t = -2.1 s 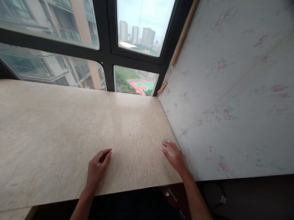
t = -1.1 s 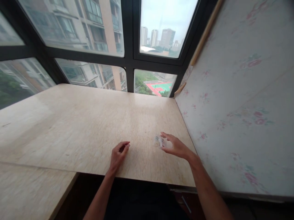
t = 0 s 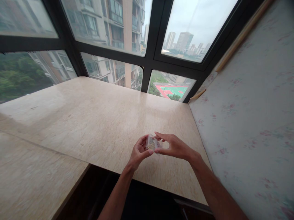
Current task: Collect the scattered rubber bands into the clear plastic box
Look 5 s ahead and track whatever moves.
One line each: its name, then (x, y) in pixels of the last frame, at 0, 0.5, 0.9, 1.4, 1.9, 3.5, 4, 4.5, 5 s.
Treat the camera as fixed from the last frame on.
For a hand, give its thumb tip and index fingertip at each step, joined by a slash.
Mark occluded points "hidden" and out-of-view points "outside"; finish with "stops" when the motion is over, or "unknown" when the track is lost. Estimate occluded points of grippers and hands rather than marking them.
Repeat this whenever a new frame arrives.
clear plastic box: (153, 144) (154, 144) (153, 144) (152, 144) (157, 146) (105, 129) (90, 129) (137, 139) (183, 151)
clear plastic lid: (154, 142) (156, 143) (155, 143) (155, 143) (162, 144) hidden hidden (198, 164) (201, 147)
bunch of colored rubber bands: (153, 145) (154, 145) (153, 145) (152, 145) (156, 146) (105, 130) stops
left hand: (152, 150)/(149, 136) (153, 150)/(150, 136) (152, 150)/(149, 136) (151, 150)/(149, 135) (157, 151)/(154, 136) (109, 131)/(105, 123) (95, 125)/(87, 120) (137, 144)/(131, 131) (185, 160)/(181, 145)
right hand: (155, 152)/(153, 132) (157, 151)/(155, 145) unknown

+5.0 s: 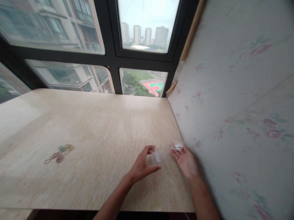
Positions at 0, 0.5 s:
clear plastic box: (156, 158) (163, 154)
clear plastic lid: (177, 146) (178, 135)
left hand: (159, 168)/(155, 150) (163, 163)/(161, 147)
right hand: (182, 145)/(178, 145) (176, 139)/(179, 138)

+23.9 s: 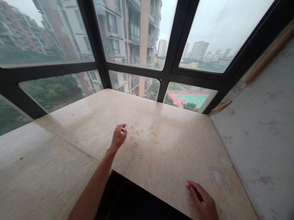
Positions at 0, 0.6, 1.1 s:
left hand: (125, 130)/(126, 126) (166, 172)/(172, 170) (169, 172)/(173, 173)
right hand: (191, 188)/(188, 183) (192, 185)/(191, 182) (195, 182)/(190, 179)

